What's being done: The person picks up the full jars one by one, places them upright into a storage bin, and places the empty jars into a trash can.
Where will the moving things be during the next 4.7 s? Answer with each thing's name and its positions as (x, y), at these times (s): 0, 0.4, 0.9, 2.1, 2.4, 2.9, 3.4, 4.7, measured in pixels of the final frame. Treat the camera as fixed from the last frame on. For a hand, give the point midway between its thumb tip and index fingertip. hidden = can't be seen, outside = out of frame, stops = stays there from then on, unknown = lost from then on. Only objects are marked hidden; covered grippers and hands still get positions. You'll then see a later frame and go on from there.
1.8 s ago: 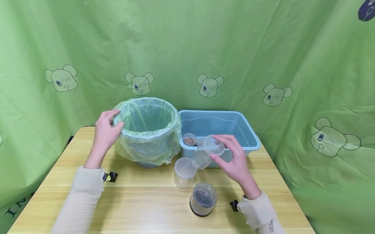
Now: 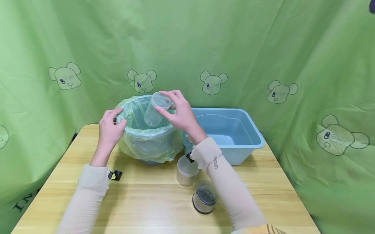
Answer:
tall clear plastic jar: (157, 109) (150, 115) (150, 123) (153, 127) (153, 128) hidden hidden hidden
right hand: (168, 100) (157, 110) (156, 121) (164, 127) (165, 128) (167, 129) (164, 126) (194, 168)

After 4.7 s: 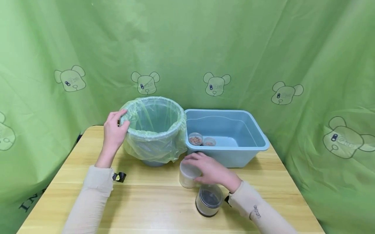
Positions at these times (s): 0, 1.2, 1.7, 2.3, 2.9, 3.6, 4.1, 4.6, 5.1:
wide clear jar with translucent lid: (190, 174) (176, 153) (165, 107) (164, 118) (166, 125) (153, 122) stops
right hand: (197, 170) (188, 149) (177, 105) (173, 115) (178, 118) (199, 151) (209, 184) (209, 193) (207, 192)

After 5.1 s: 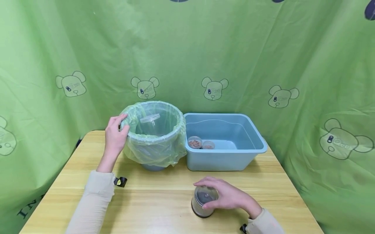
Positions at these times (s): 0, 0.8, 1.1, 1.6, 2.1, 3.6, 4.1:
clear jar with black lid: (204, 201) (202, 191) (199, 182) (195, 153) (183, 130) (161, 122) (164, 128)
right hand: (207, 194) (209, 184) (208, 175) (207, 148) (199, 123) (172, 115) (172, 119)

